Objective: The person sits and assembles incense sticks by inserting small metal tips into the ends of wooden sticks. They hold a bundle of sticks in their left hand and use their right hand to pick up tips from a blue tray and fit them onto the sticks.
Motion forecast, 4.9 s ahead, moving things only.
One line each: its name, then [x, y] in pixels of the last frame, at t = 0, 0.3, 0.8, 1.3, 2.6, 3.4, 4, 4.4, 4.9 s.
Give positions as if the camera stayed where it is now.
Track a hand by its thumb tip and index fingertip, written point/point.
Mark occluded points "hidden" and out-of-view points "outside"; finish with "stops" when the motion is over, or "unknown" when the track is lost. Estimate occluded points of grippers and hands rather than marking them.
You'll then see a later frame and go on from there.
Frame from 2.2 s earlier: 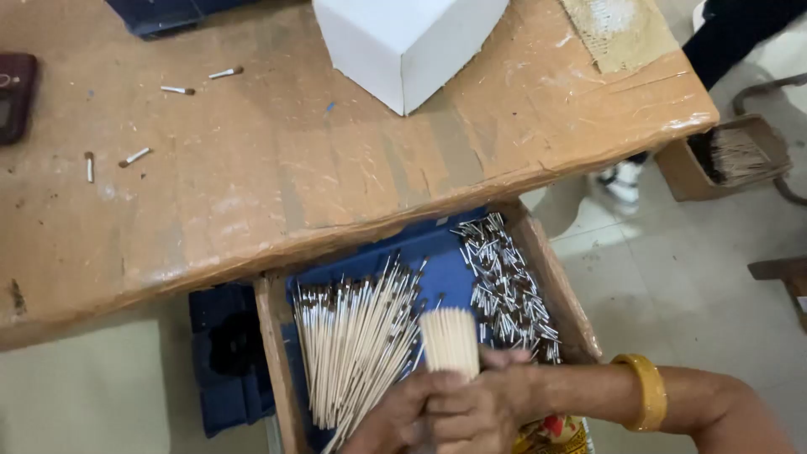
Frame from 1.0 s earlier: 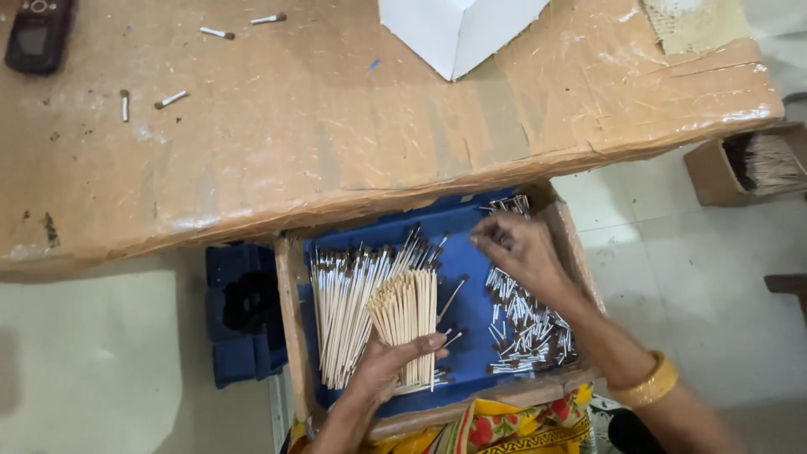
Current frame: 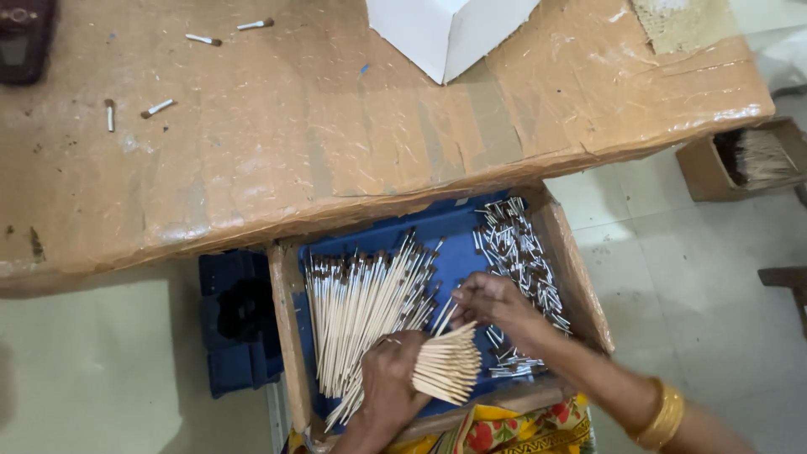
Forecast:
bundle of wooden sticks: [441, 364] [389, 347] [395, 324] [400, 327] [394, 335] [399, 329] [388, 346] [393, 330] [429, 361]
metal brush tip: hidden hidden [460, 279] [465, 295] hidden hidden hidden hidden hidden
metal brush tip: hidden hidden hidden hidden hidden hidden hidden [457, 287] [448, 310]
left hand: [444, 364]/[427, 344] [418, 361]/[391, 343] [426, 336]/[428, 327] [429, 340]/[431, 333] [424, 346]/[384, 328] [433, 347]/[428, 333] [419, 358]/[388, 342] [426, 341]/[423, 329] [433, 363]/[419, 338]
right hand: [460, 291]/[460, 300] [480, 243]/[481, 239] [471, 259]/[463, 265] [474, 280]/[471, 288] [481, 242]/[482, 239] [469, 284]/[469, 290] [466, 248]/[464, 237] [469, 269]/[466, 274] [452, 289]/[454, 298]

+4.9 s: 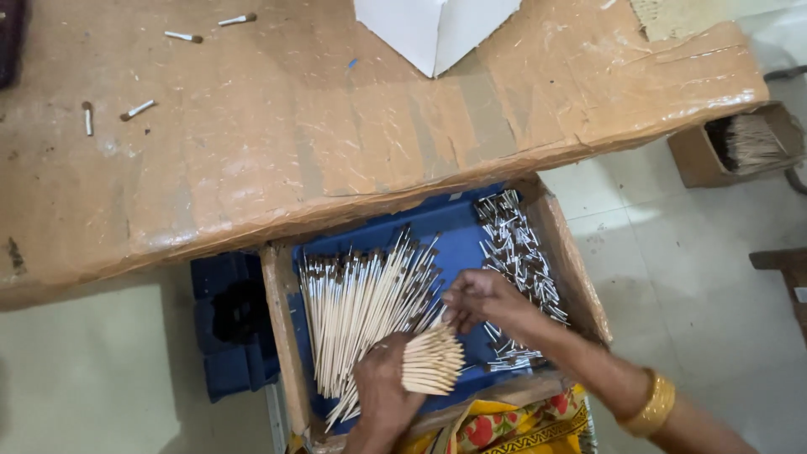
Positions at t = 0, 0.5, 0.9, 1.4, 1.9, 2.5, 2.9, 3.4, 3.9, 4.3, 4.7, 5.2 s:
bundle of wooden sticks: [429, 361] [375, 341] [393, 330] [416, 344] [381, 332] [421, 338] [390, 339] [396, 323] [407, 321] [435, 349] [394, 336] [400, 316]
metal brush tip: hidden hidden [455, 282] [448, 284] [451, 249] [451, 249] hidden hidden hidden hidden hidden hidden
wooden stick: hidden hidden [430, 334] [440, 305] [468, 316] [468, 316] hidden hidden hidden hidden hidden hidden
metal brush tip: hidden hidden hidden hidden hidden hidden hidden hidden [479, 279] [461, 297] hidden hidden
wooden stick: hidden hidden hidden hidden hidden hidden hidden hidden [440, 334] [448, 315] hidden hidden
left hand: [433, 363]/[418, 338] [403, 356]/[375, 338] [431, 347]/[426, 334] [416, 356]/[415, 329] [418, 344]/[396, 325] [441, 342]/[426, 326] [417, 361]/[401, 349] [428, 337]/[409, 319] [439, 336]/[441, 327] [438, 354]/[429, 333] [422, 350]/[396, 340] [433, 329]/[434, 321]
right hand: [451, 288]/[452, 296] [478, 218]/[467, 198] [464, 269]/[461, 274] [447, 276]/[448, 284] [467, 226]/[469, 219] [455, 283]/[455, 292] [445, 303]/[439, 292] [493, 228]/[495, 225] [482, 272]/[478, 276] [460, 284]/[461, 292] [498, 247]/[488, 230] [484, 257]/[480, 261]

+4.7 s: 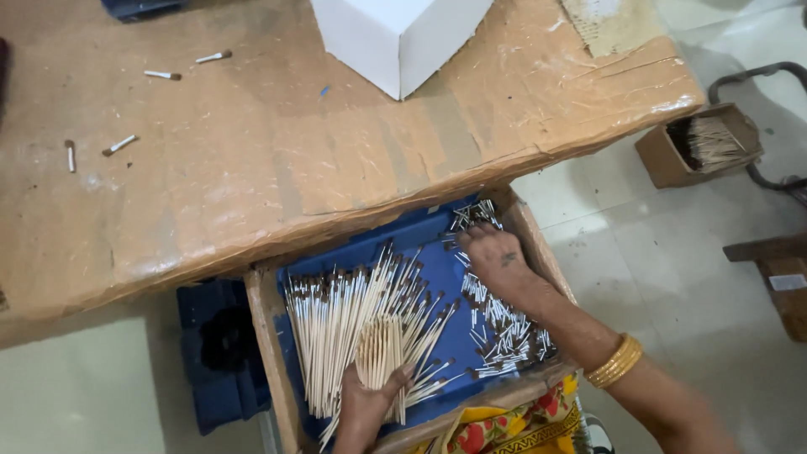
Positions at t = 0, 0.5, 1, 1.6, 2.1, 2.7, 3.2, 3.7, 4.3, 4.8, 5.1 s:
bundle of wooden sticks: [381, 354] [384, 333] [419, 366] [372, 349] [388, 332] [395, 366] [369, 346] [375, 340] [376, 368] [375, 344] [380, 346]
metal brush tip: hidden [451, 286] [443, 308] hidden hidden hidden hidden hidden hidden hidden hidden
wooden stick: hidden [419, 343] [431, 327] hidden hidden hidden hidden hidden hidden hidden hidden
metal brush tip: hidden hidden hidden hidden hidden hidden [438, 252] [435, 294] hidden hidden hidden
left hand: [409, 367]/[383, 359] [417, 344]/[418, 336] [425, 369]/[412, 343] [407, 363]/[388, 340] [417, 341]/[418, 334] [406, 374]/[395, 353] [404, 355]/[393, 339] [406, 344]/[406, 339] [400, 379]/[392, 365] [408, 350]/[410, 350] [413, 356]/[414, 352]
right hand: [477, 260]/[466, 244] [461, 270]/[458, 274] [442, 292]/[443, 299] [460, 240]/[459, 234] [452, 268]/[449, 271] [440, 283]/[440, 282] [437, 259]/[441, 254] [447, 277]/[443, 279] [460, 261]/[446, 244] [438, 278]/[437, 281] [442, 284]/[443, 290]

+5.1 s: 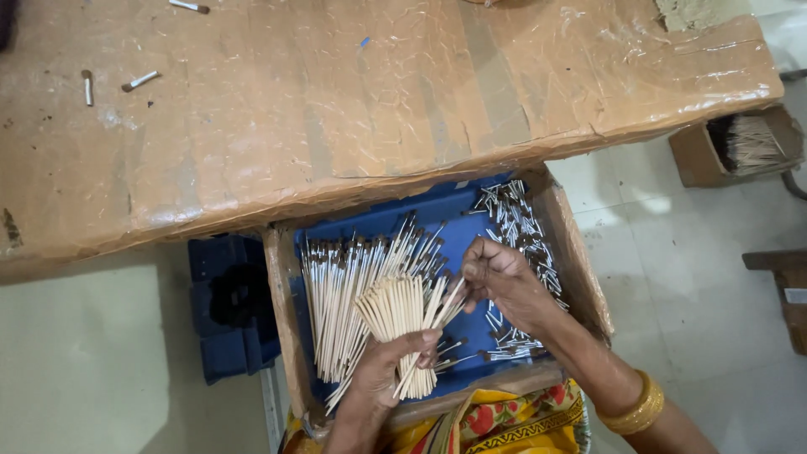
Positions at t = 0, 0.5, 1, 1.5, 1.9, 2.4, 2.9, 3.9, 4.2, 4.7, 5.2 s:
bundle of wooden sticks: [397, 322] [388, 342] [377, 318] [389, 319] [390, 322] [382, 346] [386, 318] [372, 338] [392, 313] [413, 348] [381, 314]
metal brush tip: hidden hidden [448, 277] [458, 286] [456, 295] hidden hidden hidden hidden hidden hidden
left hand: [431, 336]/[432, 331] [405, 353]/[395, 328] [413, 331]/[409, 320] [425, 334]/[425, 323] [432, 334]/[427, 325] [403, 364]/[393, 345] [421, 327]/[419, 318] [403, 341]/[382, 324] [422, 326]/[425, 314] [421, 355]/[411, 329] [416, 325]/[410, 310]
right hand: [469, 265]/[468, 272] [486, 232]/[479, 220] [457, 263]/[454, 265] [469, 269]/[468, 272] [461, 278]/[463, 281] [477, 220]/[476, 214] [465, 256]/[461, 260] [485, 214]/[487, 208] [469, 253]/[466, 257] [453, 273]/[451, 276] [457, 249]/[455, 250]

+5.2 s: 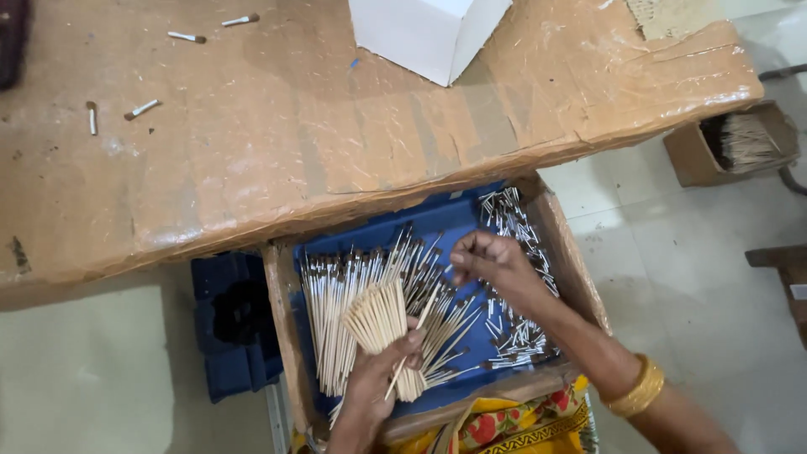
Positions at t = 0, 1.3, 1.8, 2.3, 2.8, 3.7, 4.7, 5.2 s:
bundle of wooden sticks: [383, 328] [395, 326] [433, 359] [384, 336] [396, 327] [384, 339] [395, 337] [387, 352]
metal brush tip: hidden [459, 268] [457, 295] [455, 265] stops
wooden stick: hidden [423, 336] [445, 321] [473, 326] stops
left hand: [418, 338]/[412, 323] [429, 335]/[424, 329] [440, 351]/[431, 332] [414, 347]/[407, 341] [430, 333]/[431, 328] [419, 339]/[400, 323] [433, 348]/[422, 333] [412, 362]/[403, 347]
right hand: [456, 261]/[454, 262] [463, 264]/[460, 263] [454, 291]/[456, 295] [491, 241]/[486, 229] [470, 265]/[466, 270] [477, 228]/[480, 226] [459, 295]/[459, 299] [488, 269]/[473, 255]

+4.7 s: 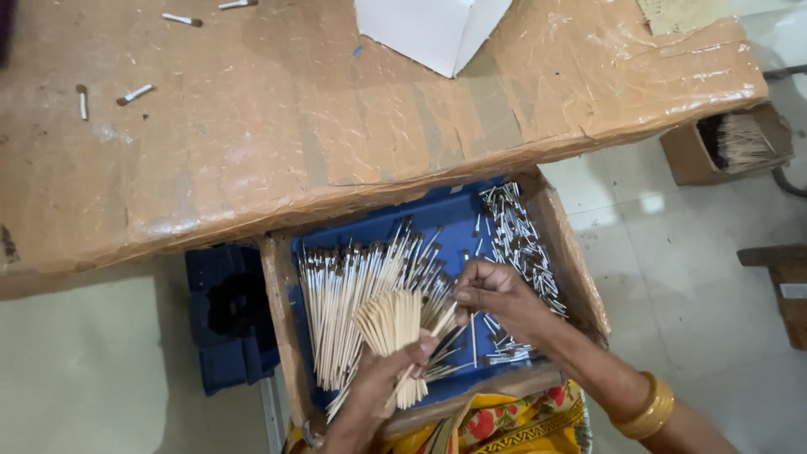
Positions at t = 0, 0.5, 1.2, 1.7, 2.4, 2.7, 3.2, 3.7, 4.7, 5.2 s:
bundle of wooden sticks: [392, 333] [384, 348] [392, 326] [390, 344] [397, 328] [396, 327] [399, 351] [390, 322] [426, 350] [389, 327]
left hand: [431, 345]/[420, 329] [409, 358]/[401, 343] [434, 338]/[414, 327] [419, 353]/[407, 336] [433, 339]/[430, 326] [432, 338]/[430, 329] [414, 359]/[406, 339] [425, 327]/[418, 314] [426, 352]/[420, 331] [423, 334]/[382, 327]
right hand: [458, 291]/[458, 296] [486, 265]/[472, 251] [460, 281]/[463, 282] [476, 243]/[469, 234] [462, 274]/[462, 281] [470, 276]/[471, 279] [492, 225]/[482, 216] [468, 247]/[461, 248] [460, 271]/[457, 276] [472, 222]/[472, 217]

